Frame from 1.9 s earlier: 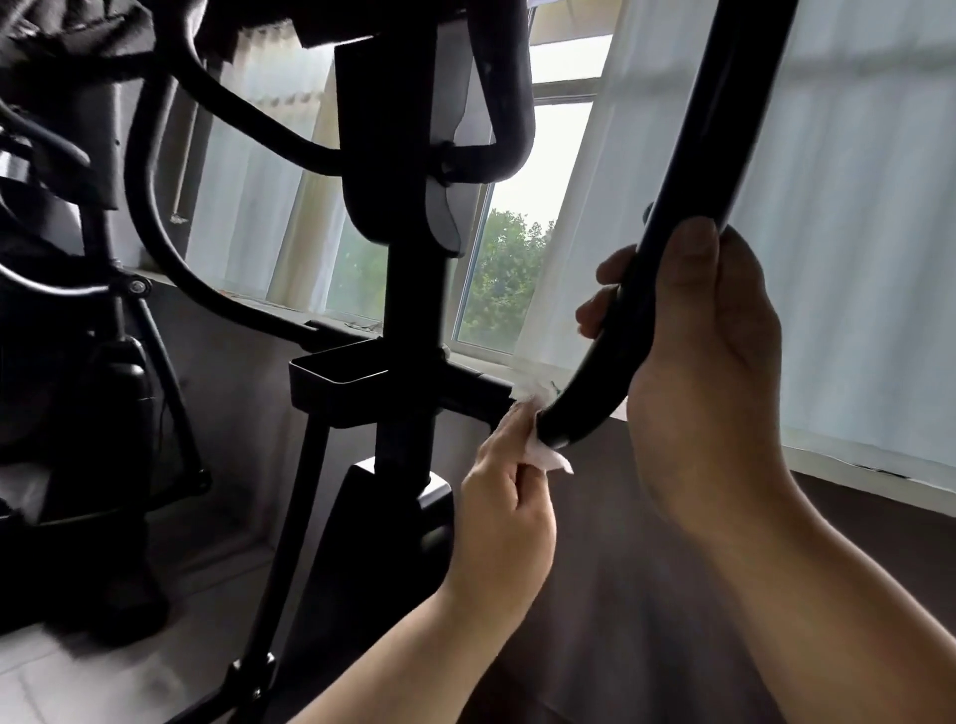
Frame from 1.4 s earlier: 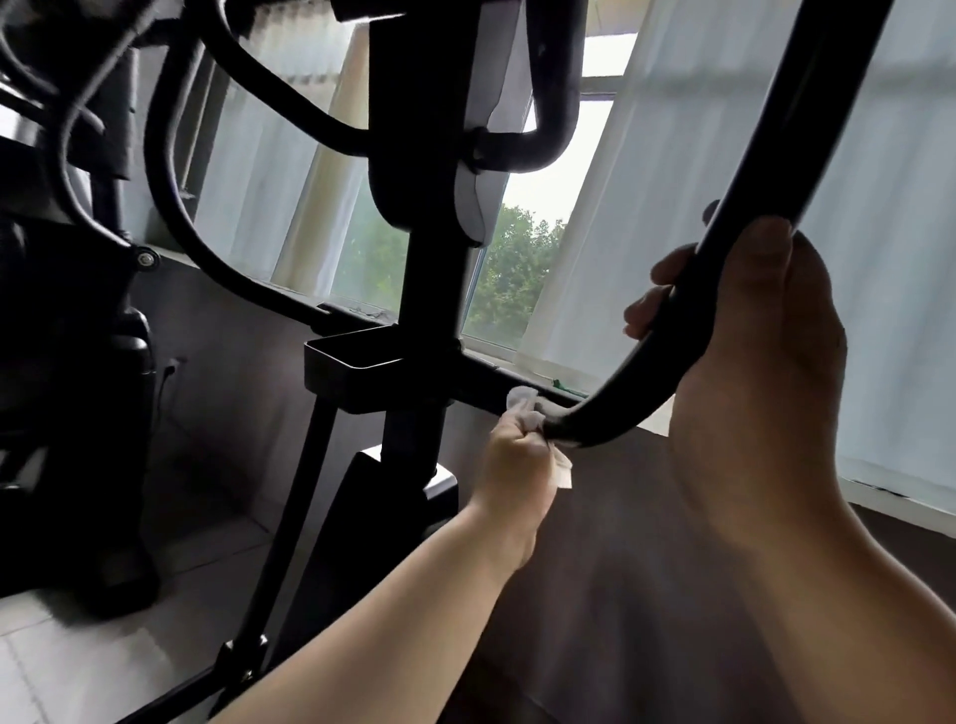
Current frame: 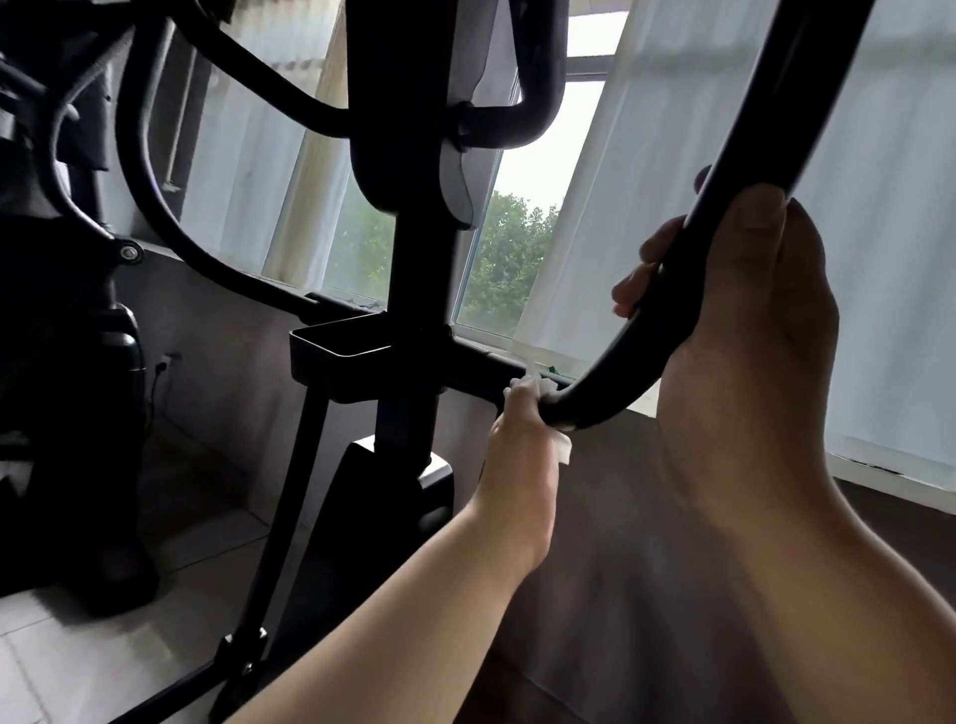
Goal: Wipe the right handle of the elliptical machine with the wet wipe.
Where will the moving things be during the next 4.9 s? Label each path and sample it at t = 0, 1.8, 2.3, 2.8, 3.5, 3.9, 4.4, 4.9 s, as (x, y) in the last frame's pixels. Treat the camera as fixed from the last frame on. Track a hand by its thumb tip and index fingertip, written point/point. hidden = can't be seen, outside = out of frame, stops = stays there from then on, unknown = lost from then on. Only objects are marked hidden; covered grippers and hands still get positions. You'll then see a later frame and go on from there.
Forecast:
white wet wipe: (542, 406) hidden hidden (681, 338) hidden hidden (587, 404) hidden

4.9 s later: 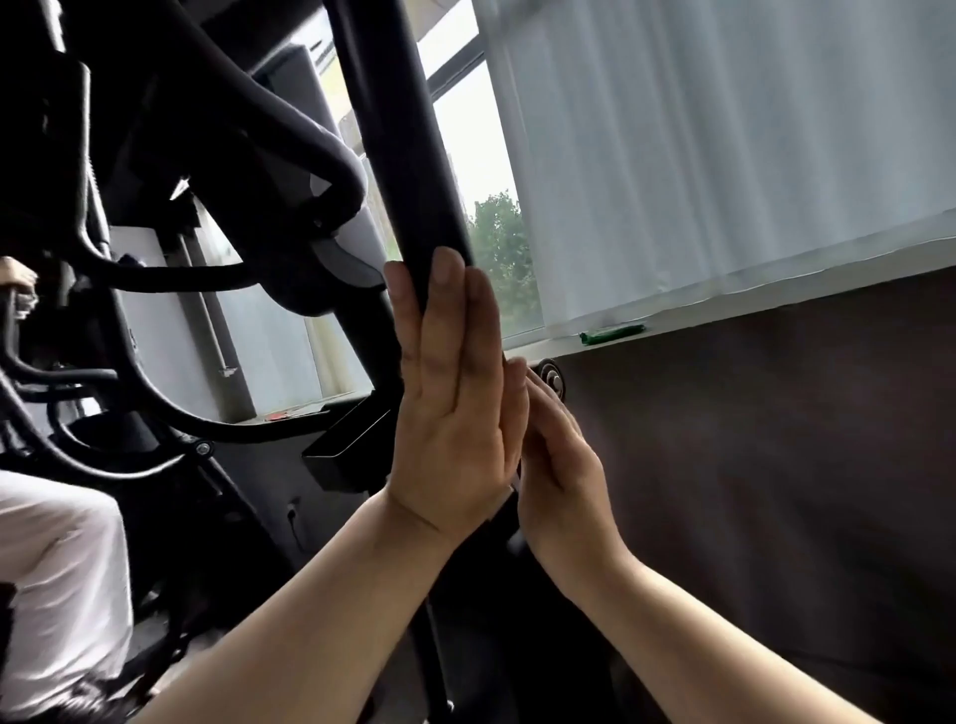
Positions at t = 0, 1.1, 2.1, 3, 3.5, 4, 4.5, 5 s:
white wet wipe: hidden (522, 373) (518, 420) (484, 261) (436, 168) outside outside outside
left hand: (507, 347)/(453, 265) (504, 360)/(444, 283) (479, 347)/(465, 252) (408, 268)/(377, 185) (399, 238)/(395, 156) (308, 81)/outside (290, 22)/outside (270, 51)/outside
right hand: (517, 423)/(513, 372) (510, 414)/(492, 395) (476, 431)/(464, 436) (474, 353)/(478, 255) (480, 311)/(427, 170) (365, 112)/outside (262, 10)/outside (342, 103)/outside

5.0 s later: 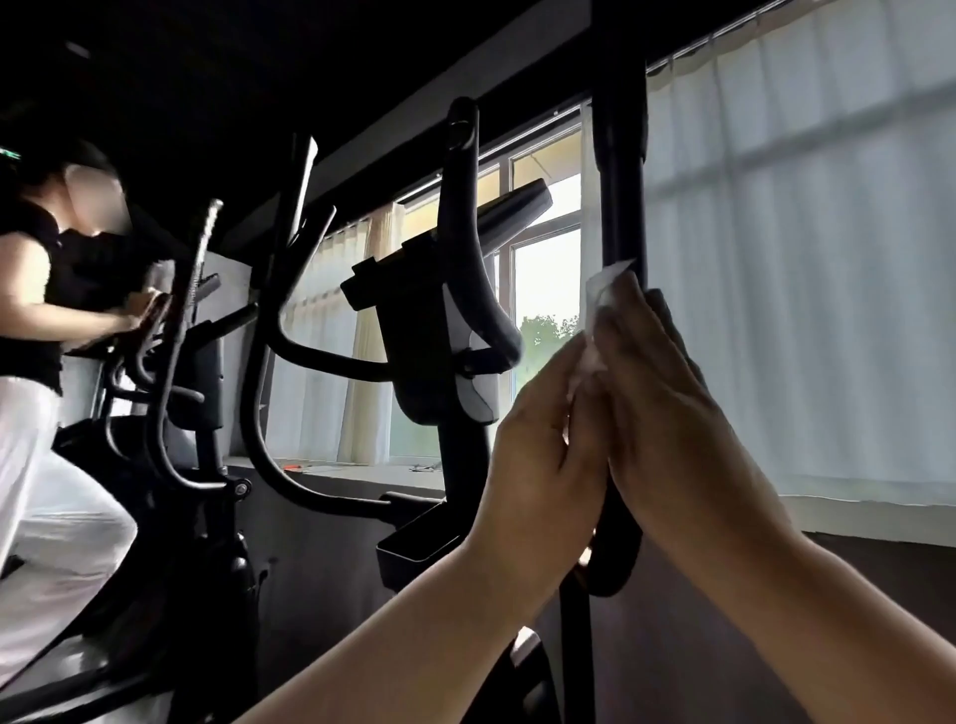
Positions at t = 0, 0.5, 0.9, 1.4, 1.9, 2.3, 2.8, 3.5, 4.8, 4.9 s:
white wet wipe: (600, 306) (509, 372) (501, 270) (492, 272) (506, 309) (482, 346) (488, 349) (519, 315) (471, 321) (467, 332)
left hand: (591, 375)/(617, 330) (481, 347)/(510, 336) (478, 277)/(485, 236) (468, 287)/(483, 237) (476, 289)/(491, 242) (483, 301)/(502, 266) (479, 298)/(499, 265) (472, 299)/(499, 267) (468, 297)/(495, 255) (460, 297)/(492, 256)
right hand: (602, 390)/(602, 297) (540, 410)/(505, 356) (500, 291)/(506, 258) (472, 323)/(483, 280) (483, 335)/(491, 323) (499, 341)/(481, 343) (494, 350)/(491, 344) (475, 344)/(509, 324) (456, 334)/(454, 334) (461, 338)/(450, 329)

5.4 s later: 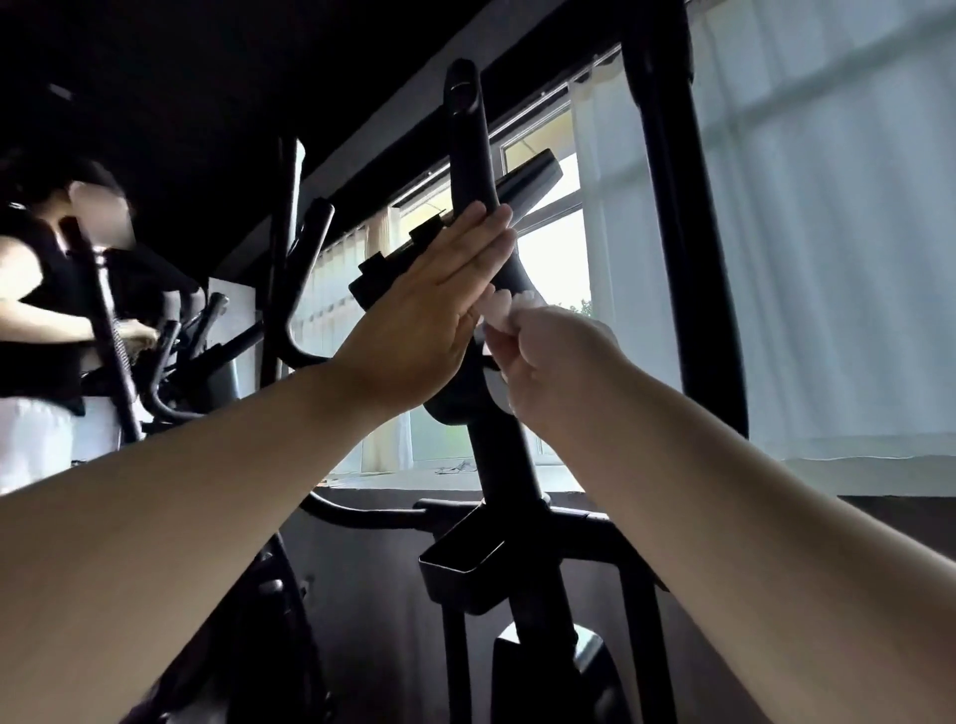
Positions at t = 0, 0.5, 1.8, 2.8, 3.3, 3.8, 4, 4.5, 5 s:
white wet wipe: (505, 307) hidden (504, 320) (521, 337) (534, 348) (516, 354) (538, 346) (541, 357) (542, 349)
left hand: (479, 283)/(502, 226) (496, 267)/(479, 235) (510, 325)/(520, 304) (530, 343)/(530, 317) (538, 360)/(558, 354) (528, 360)/(530, 338) (543, 353)/(569, 351) (528, 365)/(540, 351) (530, 347)/(526, 316)
right hand: (491, 313)/(489, 303) (505, 304)/(482, 293) (485, 290)/(449, 254) (485, 296)/(462, 251) (485, 304)/(463, 259) (488, 296)/(474, 248) (508, 309)/(475, 248) stops

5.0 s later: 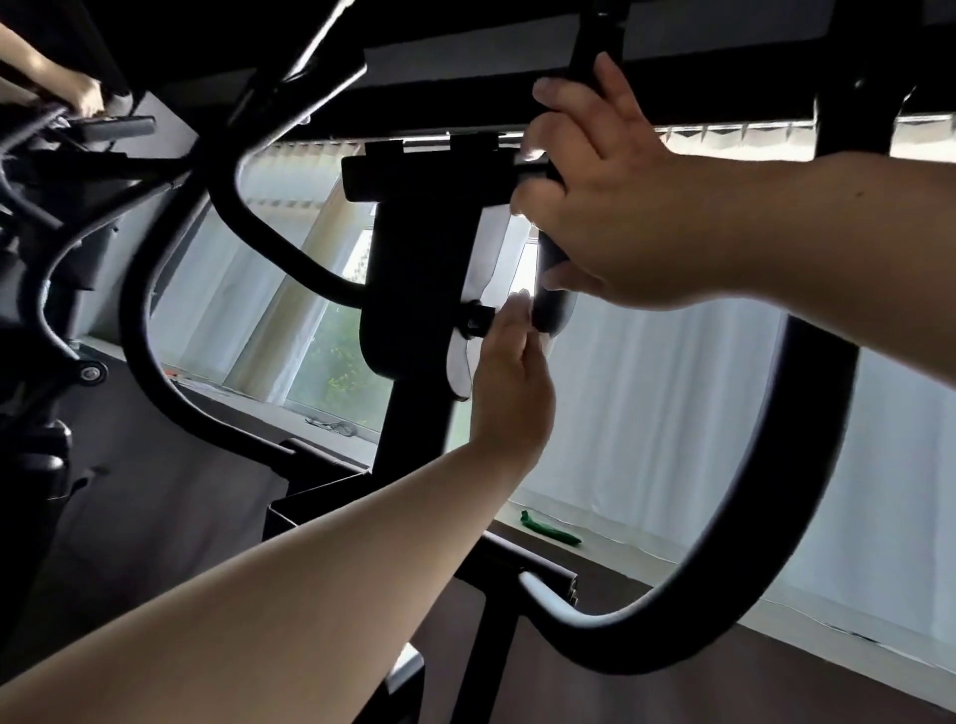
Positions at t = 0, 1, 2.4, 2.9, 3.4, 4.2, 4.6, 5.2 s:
white wet wipe: (538, 337) (479, 321) (542, 348) (566, 323) (586, 298) (569, 268) (560, 252) (550, 179)
left hand: (528, 328)/(538, 294) (467, 330)/(473, 334) (533, 350)/(533, 333) (573, 338)/(573, 324) (583, 316)/(587, 317) (534, 255)/(531, 245) (562, 261)/(531, 231) (553, 178)/(538, 138)
right hand: (544, 265)/(548, 179) (550, 256)/(550, 194) (569, 245)/(544, 217) (549, 257)/(521, 165) (549, 196)/(514, 165) (548, 185)/(503, 146) (563, 170)/(510, 130) (592, 129)/(530, 80)

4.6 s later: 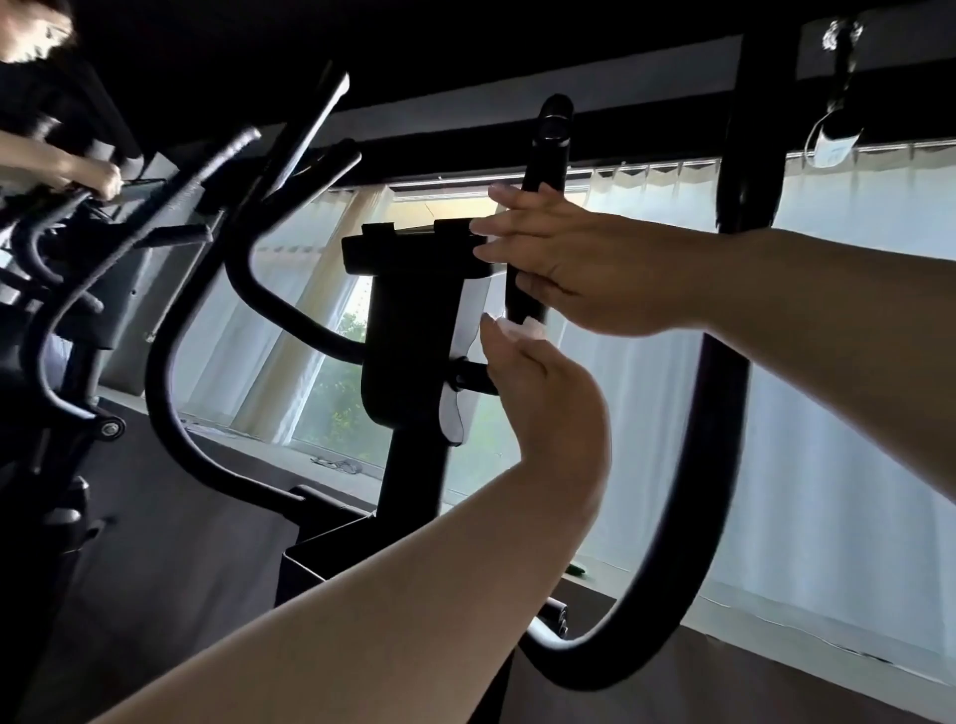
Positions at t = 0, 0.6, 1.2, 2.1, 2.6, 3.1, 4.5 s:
white wet wipe: (523, 330) (509, 277) (525, 303) (548, 339) (532, 369) (554, 357) (569, 354)
left hand: (523, 340)/(500, 311) (510, 279)/(498, 243) (549, 220)/(557, 182) (520, 289)/(557, 264) (548, 287)/(568, 274) stops
right hand: (517, 272)/(475, 239) (538, 240)/(488, 204) (558, 298)/(531, 239) (577, 340)/(579, 336) (561, 352)/(541, 357) (543, 370)/(544, 367) (545, 356)/(547, 340)

